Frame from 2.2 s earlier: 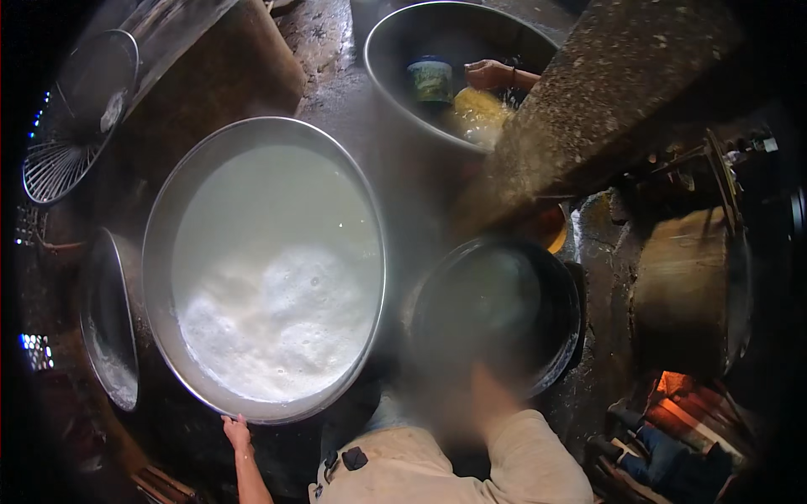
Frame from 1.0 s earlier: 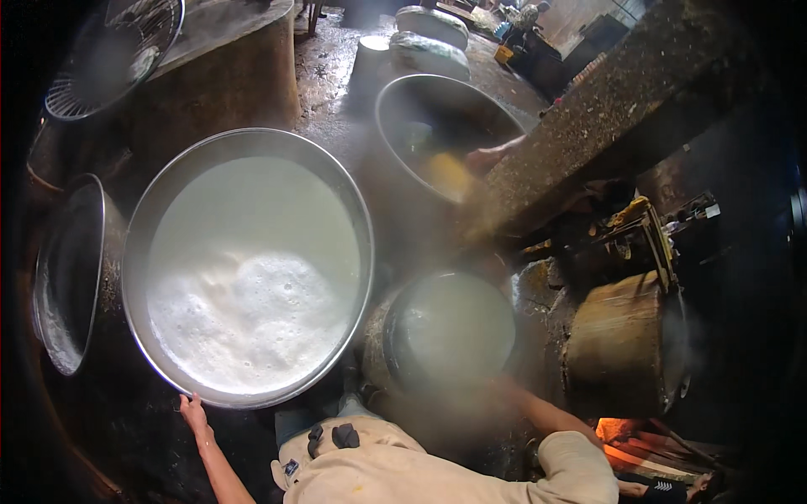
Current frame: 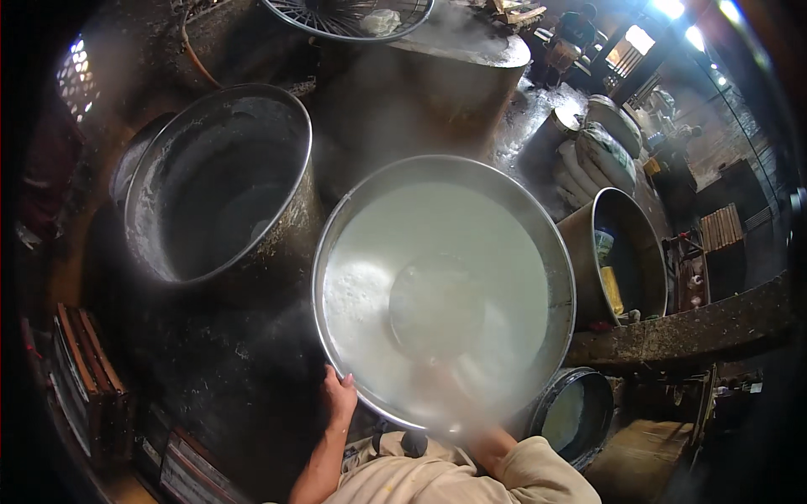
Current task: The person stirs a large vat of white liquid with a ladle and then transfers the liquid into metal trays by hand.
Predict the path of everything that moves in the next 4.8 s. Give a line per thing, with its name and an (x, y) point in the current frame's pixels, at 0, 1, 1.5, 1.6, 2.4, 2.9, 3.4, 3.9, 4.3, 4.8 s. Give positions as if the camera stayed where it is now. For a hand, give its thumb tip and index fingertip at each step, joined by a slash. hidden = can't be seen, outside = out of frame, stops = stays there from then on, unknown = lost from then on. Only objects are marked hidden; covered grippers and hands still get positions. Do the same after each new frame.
wide round metal ladle with short handle: (436, 309) (583, 416) (528, 414) (519, 412) (568, 410) (568, 397) (456, 319) (435, 309) (546, 321) (552, 418)
left hand: (350, 376)/(330, 365) (352, 399)/(326, 387) (341, 399)/(315, 385) (339, 400)/(314, 387) (337, 398)/(314, 384) (350, 395)/(348, 392) (343, 379)/(337, 379) (343, 380)/(337, 385) (327, 371)/(326, 370) (340, 390)/(315, 377)
right hand: (418, 366)/(418, 367) (596, 441)/(605, 440) (514, 432)/(509, 439) (498, 433)/(493, 438) (554, 453)/(555, 451) (568, 448)/(569, 450) (443, 386)/(445, 387) (420, 364)/(425, 364) (539, 371)/(551, 371) (583, 440)/(586, 441)

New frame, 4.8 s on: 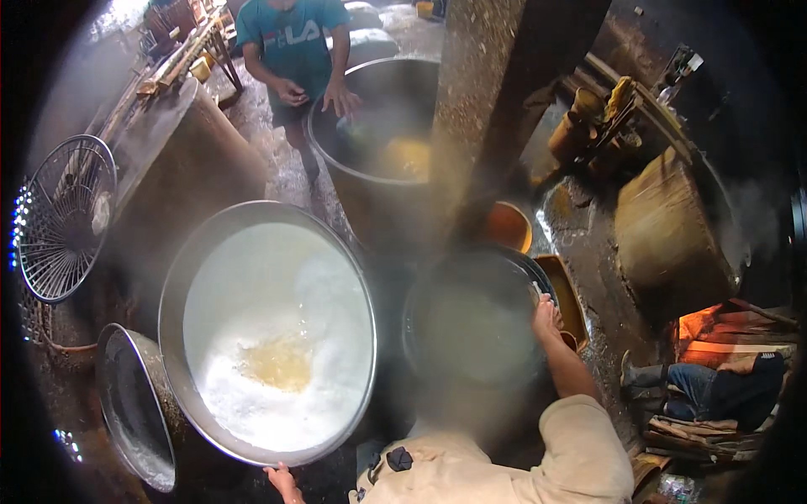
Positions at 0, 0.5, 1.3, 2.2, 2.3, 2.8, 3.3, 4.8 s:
wide round metal ladle with short handle: (477, 321) (462, 331) (481, 302) (281, 361) (269, 361) (266, 353) (306, 295) (264, 390)
left hand: (283, 464)/(269, 467) (278, 474)/(263, 474) (284, 465)/(267, 468) (262, 453)/(261, 456) (261, 454)/(260, 457) (256, 449)/(259, 455) (254, 444)/(256, 447) (270, 490)/(273, 488)
right hand: (537, 307)/(544, 302) (463, 368)/(466, 370) (522, 351)/(527, 352) (329, 412)/(330, 411) (312, 412)/(313, 412) (298, 395)/(299, 393) (348, 334)/(350, 332) (267, 368)/(267, 359)

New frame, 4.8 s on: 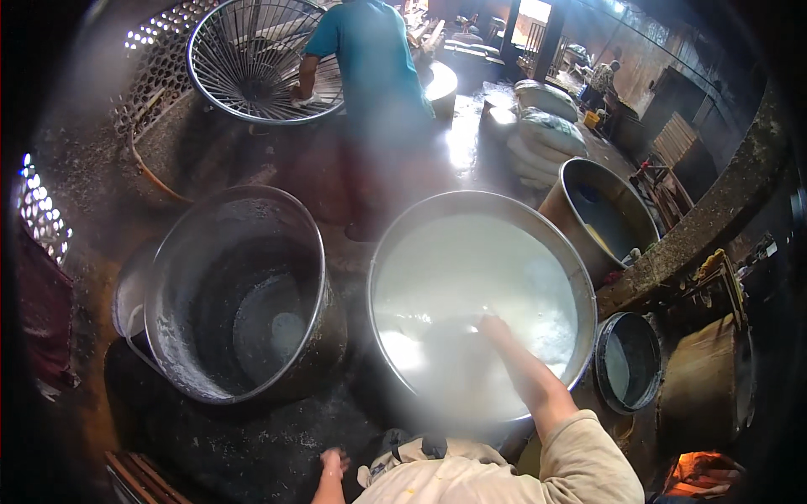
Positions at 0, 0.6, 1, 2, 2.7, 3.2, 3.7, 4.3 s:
wide round metal ladle with short handle: (456, 350) (541, 369) (562, 289) (446, 363) (434, 308) (489, 374) (554, 370) (522, 318)
left hand: (338, 450)/(341, 449) (400, 380)/(387, 366) (402, 391)/(384, 379) (401, 376)/(397, 367) (409, 372)/(403, 369) (399, 369)/(395, 368) (405, 385)/(401, 380) (406, 382)/(399, 382)
right hand: (483, 332)/(484, 325) (581, 358)/(578, 349) (590, 301)/(593, 294) (490, 378)/(494, 363) (470, 300)/(473, 291) (513, 357)/(514, 351) (597, 359)/(592, 348) (559, 323)/(557, 314)

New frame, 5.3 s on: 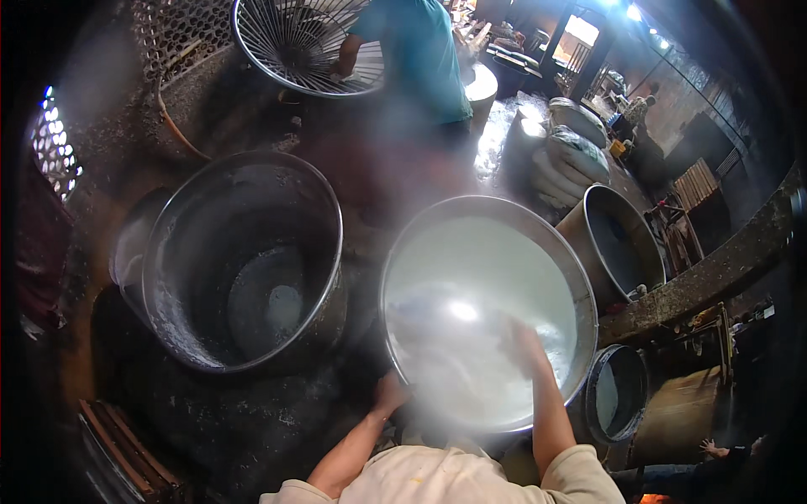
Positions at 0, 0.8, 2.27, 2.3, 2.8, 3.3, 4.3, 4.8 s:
wide round metal ladle with short handle: (441, 318) (473, 375) (481, 375) (472, 376) (441, 363) (440, 317) (549, 379) (524, 337)
left hand: (416, 386)/(402, 375) (410, 382)/(394, 375) (402, 381)/(389, 377) (406, 380)/(392, 376) (414, 385)/(397, 376) (412, 382)/(395, 376) (394, 378)/(383, 374) (400, 376)/(383, 367)
right hand: (501, 344)/(500, 323) (502, 363)/(505, 356) (509, 374)/(509, 364) (505, 377)/(506, 365) (492, 388)/(492, 365) (476, 316)/(480, 304) (592, 376)/(589, 360) (555, 349)/(555, 341)

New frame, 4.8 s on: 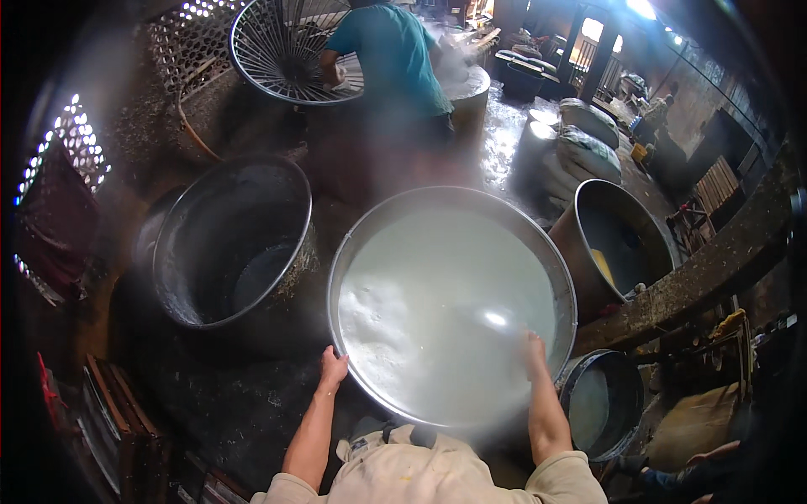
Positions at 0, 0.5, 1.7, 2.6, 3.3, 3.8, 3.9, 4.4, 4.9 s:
wide round metal ladle with short handle: (487, 331) (415, 364) (420, 354) (521, 308) (434, 359) (385, 356) (382, 336) (395, 317) (446, 385)
right hand: (521, 347)/(523, 338) (452, 381)/(457, 367) (458, 345)/(463, 338) (560, 335)/(560, 322) (471, 371)/(475, 361) (434, 383)/(436, 362) (437, 364)/(437, 341) (435, 316)/(439, 308) (479, 379)/(483, 371)

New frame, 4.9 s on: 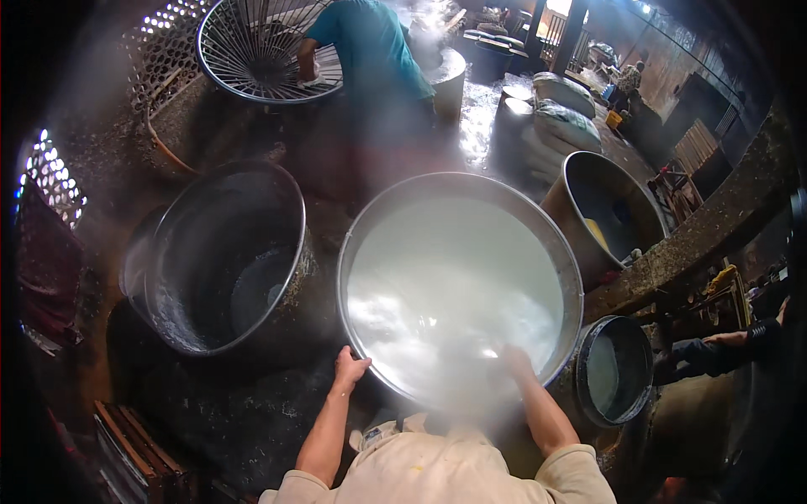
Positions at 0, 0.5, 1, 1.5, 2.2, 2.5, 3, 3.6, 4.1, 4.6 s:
wide round metal ladle with short handle: (469, 370) (531, 349) (493, 315) (436, 353) (402, 272) (422, 322) (472, 369) (538, 294) (478, 334) (431, 370)
right hand: (501, 360)/(503, 352) (585, 346)/(578, 332) (530, 326)/(531, 315) (475, 371)/(478, 355) (454, 281)/(456, 267) (460, 306)/(461, 299) (507, 363)/(509, 357) (579, 316)/(580, 301) (515, 340)/(516, 330) (473, 379)/(478, 367)

